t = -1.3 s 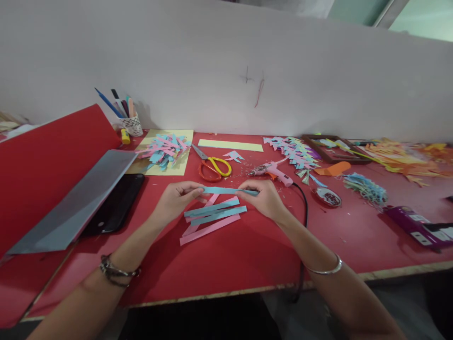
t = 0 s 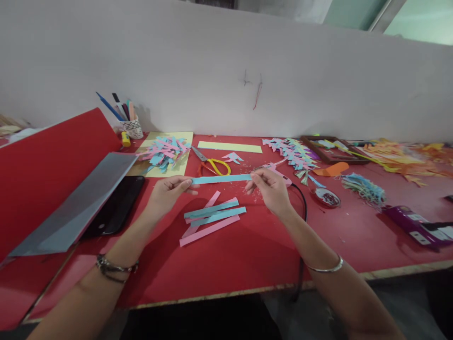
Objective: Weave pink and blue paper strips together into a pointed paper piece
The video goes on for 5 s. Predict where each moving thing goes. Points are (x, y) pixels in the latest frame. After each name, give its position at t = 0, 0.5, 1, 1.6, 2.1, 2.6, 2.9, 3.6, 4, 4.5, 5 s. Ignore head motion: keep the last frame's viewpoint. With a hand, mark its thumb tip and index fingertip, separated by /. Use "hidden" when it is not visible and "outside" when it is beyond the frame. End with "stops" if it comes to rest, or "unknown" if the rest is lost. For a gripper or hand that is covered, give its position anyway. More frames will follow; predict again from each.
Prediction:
light blue paper strip: (222, 178) (204, 229) (202, 230) (211, 213) (230, 239) (230, 238) (231, 245) (215, 207) (214, 223) (202, 171) (190, 174)
light blue paper strip: hidden hidden (199, 219) (227, 247) (239, 233) (239, 240) (238, 249) hidden hidden (210, 211) (207, 208)
left hand: (195, 181)/(193, 183) (197, 188)/(217, 210) (218, 213)/(216, 218) (222, 226)/(226, 213) (219, 217)/(224, 212) (218, 210)/(221, 203) (218, 204)/(213, 209) (201, 183)/(211, 196) (223, 224)/(223, 235) (199, 182)/(206, 186) (200, 183)/(203, 185)
right hand: (251, 173)/(252, 185) (230, 201)/(230, 207) (227, 200)/(224, 203) (217, 210)/(218, 195) (224, 204)/(224, 204) (218, 210)/(219, 214) (216, 209)/(216, 214) (226, 207)/(222, 214) (227, 209)/(224, 216) (228, 222)/(224, 218) (228, 221)/(222, 220)

